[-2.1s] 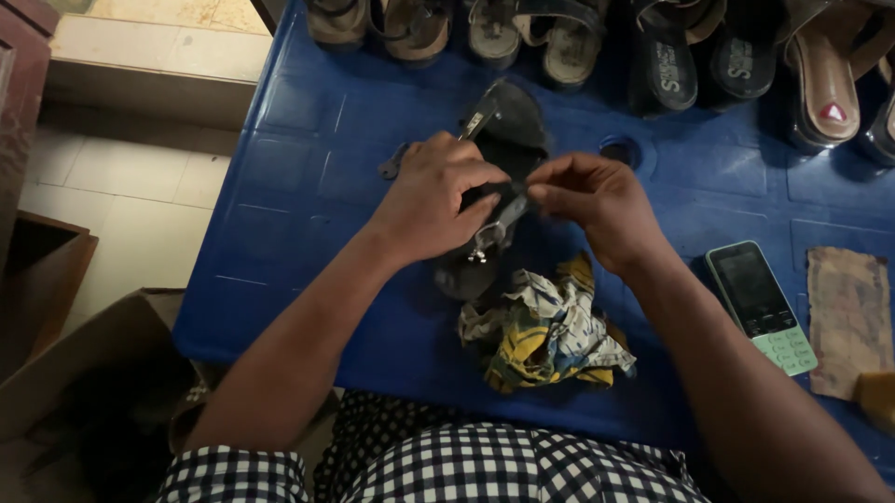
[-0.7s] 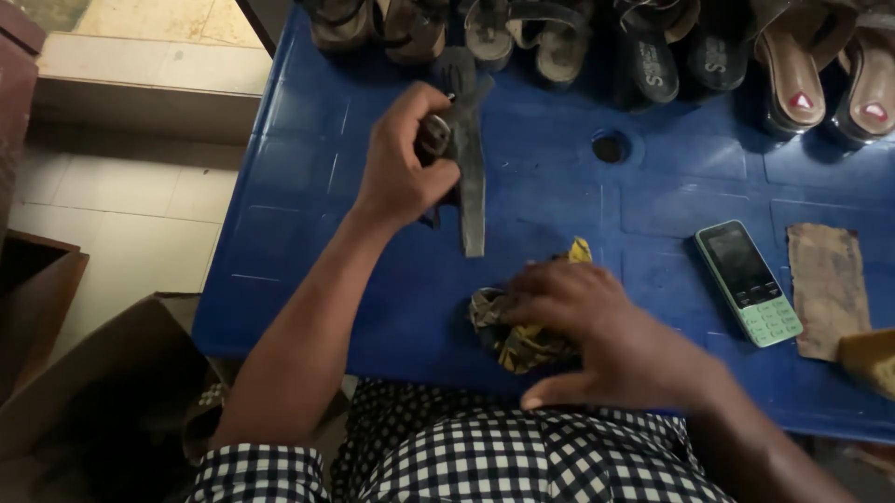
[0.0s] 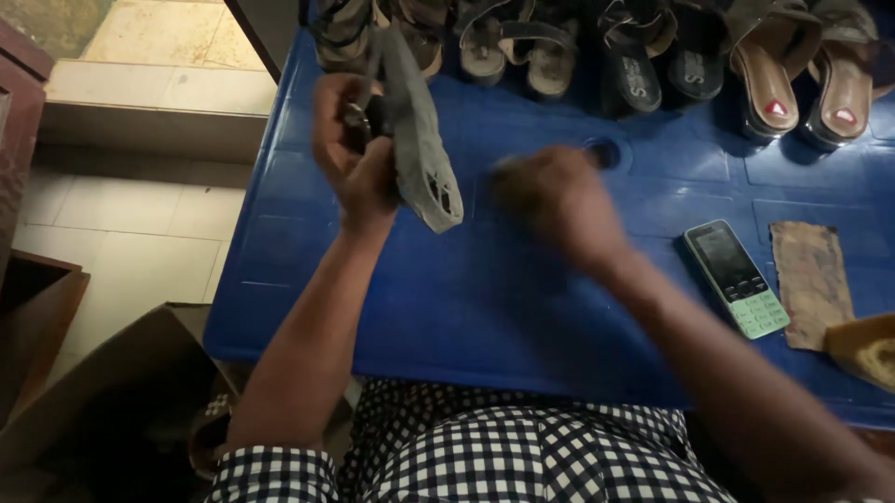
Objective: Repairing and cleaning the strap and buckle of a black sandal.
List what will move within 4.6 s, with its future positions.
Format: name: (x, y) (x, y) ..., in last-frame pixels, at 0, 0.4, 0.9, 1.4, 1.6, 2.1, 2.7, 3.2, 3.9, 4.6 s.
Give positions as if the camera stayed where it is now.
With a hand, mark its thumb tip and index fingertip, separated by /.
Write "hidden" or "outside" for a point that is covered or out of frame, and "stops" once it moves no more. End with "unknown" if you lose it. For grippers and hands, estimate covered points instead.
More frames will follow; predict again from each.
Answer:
black sandal with buckle strap: (410, 129) (419, 139) (462, 170) (513, 211) (515, 216) (509, 204) (497, 199) (513, 200) (523, 205) (518, 208)
yellow patterned cloth rag: (529, 184) (529, 181) (580, 235) (592, 172) (588, 165) (548, 227) (540, 210) (555, 237) (564, 200) (601, 153)
left hand: (387, 137)/(377, 103) (391, 144)/(380, 119) (439, 165)/(433, 138) (493, 213)/(498, 177) (495, 218)/(501, 181) (493, 201)/(494, 166) (480, 188)/(479, 161) (487, 195)/(493, 165) (495, 209)/(506, 169) (491, 208)/(500, 173)
right hand: (530, 196)/(507, 188) (499, 188)/(494, 168) (553, 250)/(547, 214) (562, 229)/(591, 155) (599, 202)/(579, 165) (553, 264)/(540, 232) (552, 241)/(540, 215) (574, 273)/(561, 236) (590, 242)/(582, 207) (619, 170)/(615, 148)

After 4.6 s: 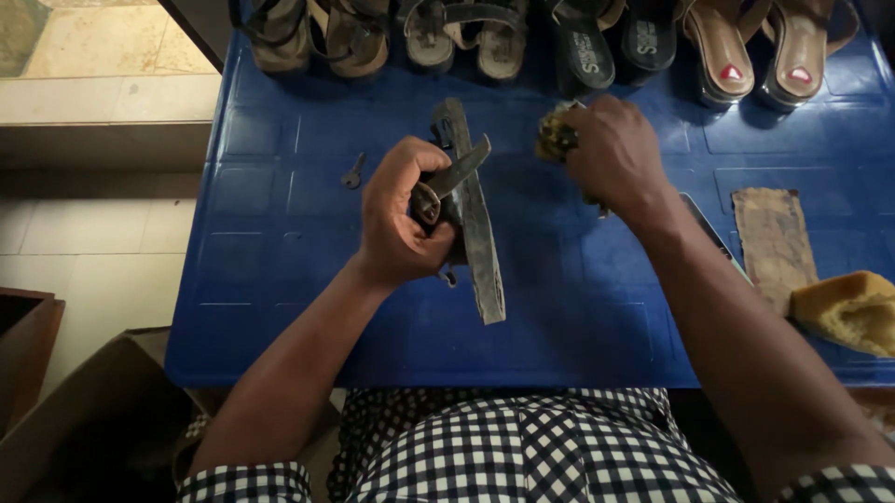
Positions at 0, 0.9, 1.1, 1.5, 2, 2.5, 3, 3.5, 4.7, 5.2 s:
black sandal with buckle strap: (467, 210) (465, 206) (464, 207) (472, 215) (475, 217) (476, 221) (480, 220) (471, 215) (310, 150) (299, 143)
yellow patterned cloth rag: (565, 136) (561, 135) (542, 178) (574, 200) (607, 229) (607, 234) (568, 229) (519, 182) (453, 132) (387, 152)
left hand: (441, 212)/(441, 176) (446, 202)/(436, 170) (439, 209)/(437, 173) (449, 213)/(448, 177) (445, 217)/(451, 188) (446, 218)/(453, 188) (446, 223)/(455, 187) (443, 215)/(449, 183) (283, 142)/(256, 124) (274, 143)/(242, 121)
right hand: (581, 153)/(576, 130) (577, 156)/(557, 147) (561, 215)/(543, 176) (571, 256)/(579, 199) (599, 283)/(621, 222) (605, 297)/(630, 221) (556, 287)/(558, 231) (515, 215)/(504, 179) (488, 157)/(479, 127) (416, 183)/(396, 161)

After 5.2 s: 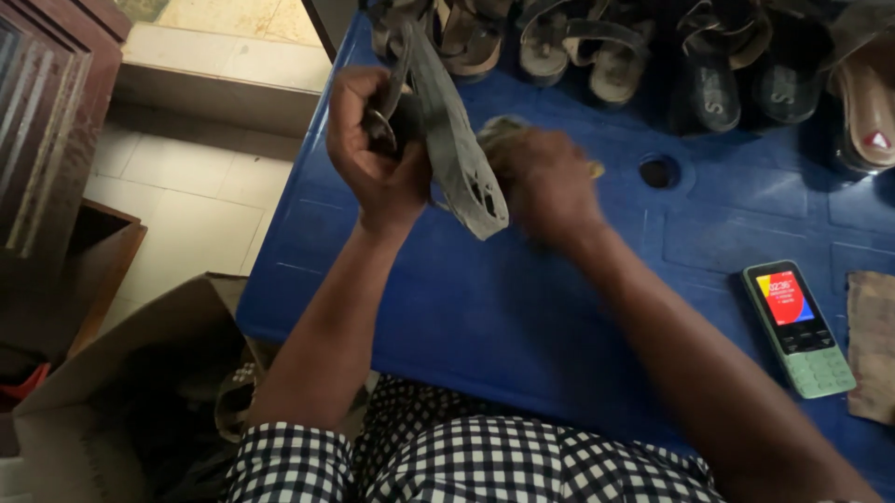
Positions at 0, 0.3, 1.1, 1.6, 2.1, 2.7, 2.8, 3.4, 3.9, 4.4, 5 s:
black sandal with buckle strap: (442, 129) (438, 124) (513, 188) (590, 249) (701, 284) (709, 285) (691, 282) (560, 190) (546, 214) (577, 210) (565, 206)
yellow patterned cloth rag: (510, 151) (624, 168) (652, 162) (652, 162) (652, 162) (652, 162) (652, 162) (683, 146) (605, 152) (666, 128) (673, 165)
left hand: (418, 124)/(398, 98) (416, 117)/(390, 88) (492, 171)/(494, 137) (582, 265)/(609, 241) (750, 279)/(773, 280) (761, 300)/(778, 303) (740, 300)/(758, 300) (553, 172)/(549, 144) (549, 195)/(572, 158) (559, 202)/(587, 173) (551, 197)/(572, 165)
right hand: (517, 186)/(502, 160) (563, 172)/(545, 152) (534, 264)/(524, 253) (591, 261)/(592, 235) (786, 288)/(794, 276) (887, 333)/(891, 307) (891, 324)/outside (672, 179)/(668, 153) (577, 211)/(573, 188) (674, 121)/(690, 118) (700, 122)/(677, 126)

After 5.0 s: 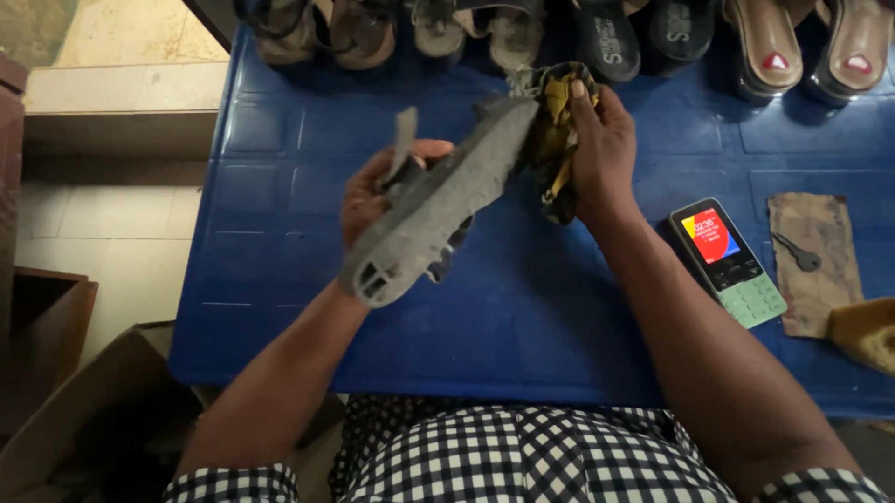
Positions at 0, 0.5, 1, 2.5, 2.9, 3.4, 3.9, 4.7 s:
black sandal with buckle strap: (441, 198) (455, 161) (540, 174) (521, 147) (499, 153) (485, 145) (500, 173) (499, 177)
yellow patterned cloth rag: (559, 133) (547, 166) (467, 131) hidden hidden (574, 81) (565, 78) (580, 133)
left hand: (424, 193)/(438, 157) (435, 151)/(452, 118) (526, 226)/(550, 190) (524, 222)/(465, 96) (470, 139)/(461, 137) (463, 140)/(446, 122) (485, 155)/(473, 131) (483, 149)/(473, 146)
right hand: (579, 84)/(562, 92) (578, 86)/(518, 94) (544, 136)/(508, 144) (563, 93)/(512, 95) (541, 109)/(508, 106) (538, 115)/(577, 82) (540, 90)/(562, 67) (593, 76)/(557, 74)

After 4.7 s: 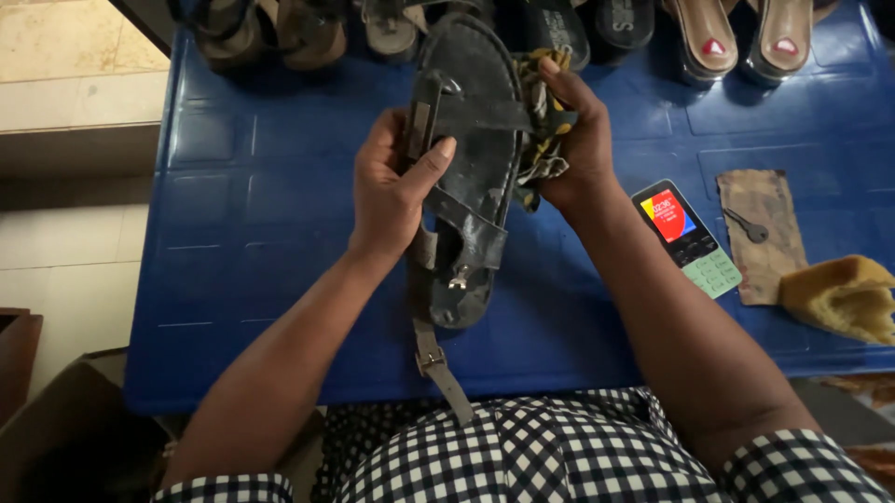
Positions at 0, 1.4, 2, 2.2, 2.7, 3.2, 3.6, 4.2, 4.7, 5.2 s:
black sandal with buckle strap: (467, 170) (487, 185) (498, 201) (492, 202) (470, 181) (466, 162) (454, 149) (490, 121) (356, 106) (331, 122)
yellow patterned cloth rag: (543, 123) (535, 67) (565, 71) (556, 76) (541, 116) (533, 110) (493, 146) (457, 155) (427, 162) (416, 208)
left hand: (449, 143)/(439, 141) (471, 156)/(458, 147) (494, 176)/(486, 157) (485, 173)/(477, 151) (457, 148)/(452, 137) (442, 136)/(437, 130) (430, 110)/(432, 89) (446, 83)/(442, 39) (280, 71)/(300, 63) (255, 102)/(273, 90)
right hand: (551, 67)/(517, 66) (491, 98)/(527, 64) (562, 48)/(547, 61) (551, 59)/(520, 71) (560, 64)/(525, 70) (504, 148)/(536, 85) (486, 180)/(494, 152) (470, 167)/(471, 151) (419, 186)/(422, 171) (392, 209)/(390, 185)

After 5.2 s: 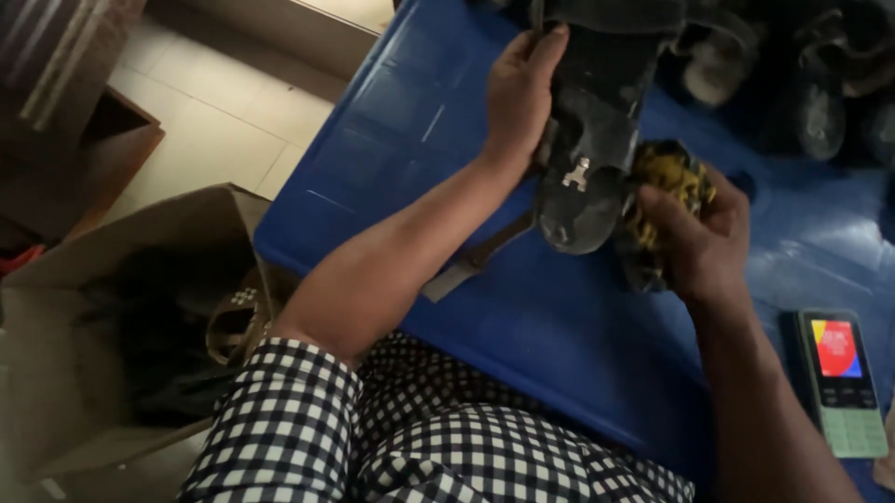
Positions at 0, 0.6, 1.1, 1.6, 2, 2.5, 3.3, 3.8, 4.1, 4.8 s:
black sandal with buckle strap: (601, 91) (616, 126) (635, 148) (621, 128) (651, 160) (664, 155) (613, 98) (649, 87) (640, 78) (664, 112)
yellow patterned cloth rag: (666, 203) (716, 180) (733, 170) (703, 186) (754, 187) (752, 182) (655, 216) (677, 212) (746, 175) (705, 170)
left hand: (553, 43)/(567, 40) (586, 69)/(596, 73) (623, 83)/(640, 82) (598, 56)/(602, 78) (627, 90)/(629, 93) (664, 108)/(659, 98) (590, 51)/(588, 60) (629, 76)/(678, 114) (627, 85)/(653, 101) (662, 112)/(640, 147)
right hand: (644, 193)/(646, 171) (716, 161)/(711, 154) (725, 146)/(726, 137) (699, 157)/(700, 142) (767, 140)/(757, 136) (739, 151)/(729, 137) (627, 195)/(624, 188) (653, 187)/(646, 169) (721, 152)/(725, 145) (699, 186)/(718, 160)

